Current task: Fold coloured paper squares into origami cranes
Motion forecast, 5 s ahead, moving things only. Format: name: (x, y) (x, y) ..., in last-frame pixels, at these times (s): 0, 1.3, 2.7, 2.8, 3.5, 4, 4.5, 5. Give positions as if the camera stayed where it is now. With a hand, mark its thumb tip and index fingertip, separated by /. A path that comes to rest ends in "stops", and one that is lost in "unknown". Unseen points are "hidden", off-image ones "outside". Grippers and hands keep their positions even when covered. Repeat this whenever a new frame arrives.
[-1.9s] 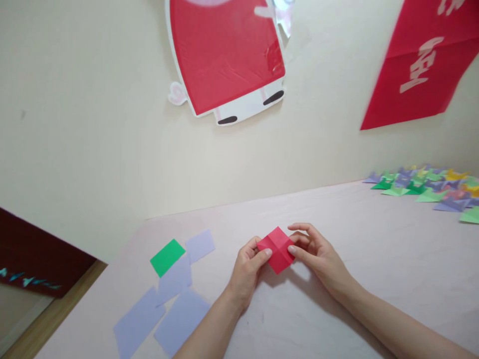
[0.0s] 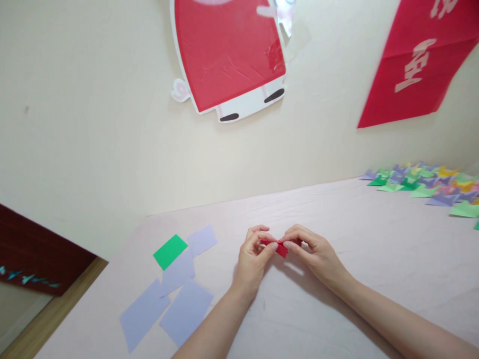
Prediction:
red origami paper: (278, 246) (280, 233) (283, 244) (283, 244) (284, 252) (279, 244) (288, 245) (289, 254)
left hand: (278, 244)/(276, 245) (277, 242)/(277, 248) (281, 252)/(283, 258) (282, 252)/(284, 258) (281, 246)/(282, 252) (282, 248)/(280, 252) (282, 253)/(282, 265) (282, 271)/(293, 260)
right hand: (284, 241)/(282, 248) (289, 239)/(295, 248) (283, 248)/(281, 248) (284, 248)/(282, 250) (284, 245)/(285, 246) stops

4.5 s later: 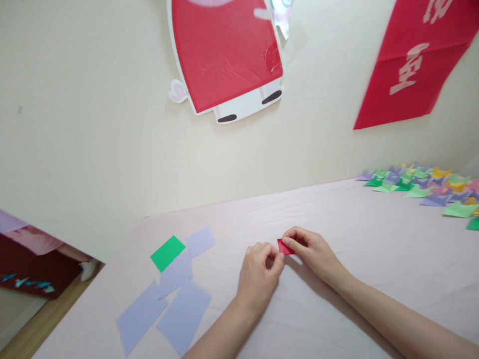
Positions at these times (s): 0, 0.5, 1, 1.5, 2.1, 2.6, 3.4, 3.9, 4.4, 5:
red origami paper: (285, 246) (286, 255) (285, 256) (285, 258) (284, 257) (284, 257) (285, 255) (286, 257) (283, 257) (281, 267)
left hand: (280, 254)/(279, 266) (279, 272)/(290, 260) (279, 283)/(291, 268) (281, 283)/(290, 272) (283, 284)/(292, 265) (284, 285)/(291, 264) (286, 282)/(292, 267) (284, 285)/(289, 274) (287, 293)/(288, 268) (281, 277)/(286, 272)
right hand: (283, 239)/(284, 247) (289, 244)/(284, 246) (288, 256)/(292, 263) (287, 252)/(291, 258) (285, 251)/(291, 257) (285, 251)/(291, 257) (286, 253)/(286, 251) (294, 251)/(285, 247) (291, 252)/(290, 257) (286, 259)/(284, 263)

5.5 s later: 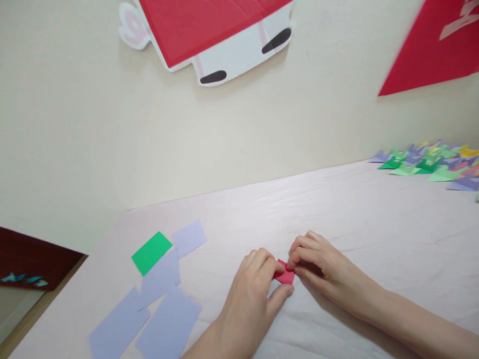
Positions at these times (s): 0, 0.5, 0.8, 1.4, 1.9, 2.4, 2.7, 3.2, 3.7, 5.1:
red origami paper: (285, 273) (285, 275) (284, 274) (286, 273) (283, 275) (283, 274) (285, 277) (285, 276) (283, 274) (288, 257)
left hand: (287, 287)/(287, 278) (278, 278)/(281, 285) (279, 275)/(284, 284) (278, 276)/(282, 281) (277, 279)/(282, 277) (275, 281)/(283, 278) (274, 286)/(283, 278) (278, 275)/(283, 275) (281, 279)/(285, 267) (293, 298)/(299, 270)
right hand: (294, 265)/(294, 279) (289, 269)/(293, 279) (287, 268)/(292, 278) (291, 268)/(294, 275) (290, 268)/(288, 274) (287, 271)/(285, 275) (295, 265)/(287, 274) (296, 265)/(287, 275) (300, 268)/(288, 275) (301, 258)/(297, 270)

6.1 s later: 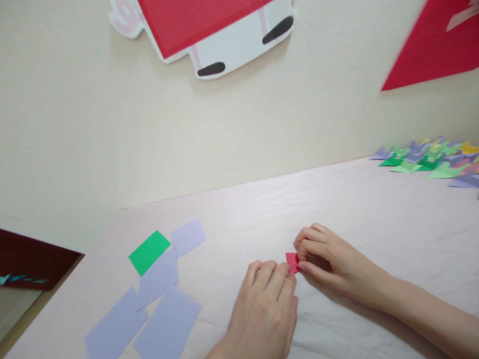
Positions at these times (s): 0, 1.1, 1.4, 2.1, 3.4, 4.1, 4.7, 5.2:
red origami paper: (293, 262) (292, 261) (291, 260) (294, 260) (295, 268) (299, 275) (304, 277) (301, 271)
left hand: (294, 295)/(299, 283) (294, 296)/(298, 270) (292, 297)/(297, 268) (296, 293)/(296, 270) (295, 291)/(306, 276) (300, 289)/(301, 284) (308, 286)/(302, 282) (294, 272)/(299, 279)
right hand: (301, 260)/(307, 270) (299, 255)/(304, 265) (298, 254)/(303, 265) (299, 258)/(298, 263) (298, 259)/(304, 271) (301, 266)/(302, 277) (309, 266)/(305, 279) (305, 269)/(309, 278)

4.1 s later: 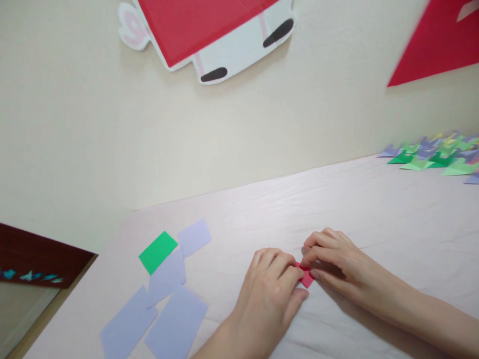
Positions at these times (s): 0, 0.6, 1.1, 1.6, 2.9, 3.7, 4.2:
left hand: (305, 290)/(306, 284) (313, 287)/(308, 282) (300, 272)/(304, 280) (298, 271)/(301, 277) (294, 271)/(300, 275) (291, 272)/(303, 271) (297, 277)/(305, 272)
right hand: (306, 267)/(307, 277) (314, 267)/(311, 280) (311, 270)/(315, 278) (310, 266)/(316, 276) (310, 265)/(309, 272) (328, 268)/(311, 272) (315, 266)/(308, 272)

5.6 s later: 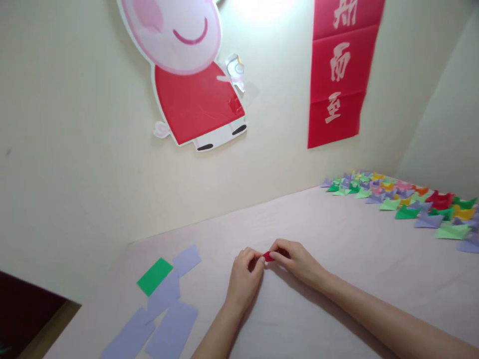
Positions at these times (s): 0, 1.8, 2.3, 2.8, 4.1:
red origami paper: (269, 256) (266, 247) (267, 250) (271, 239) (266, 241)
right hand: (270, 253)/(272, 261) (265, 240)/(270, 248) (264, 245)/(270, 251) (271, 233)/(274, 242) (264, 235)/(268, 241)

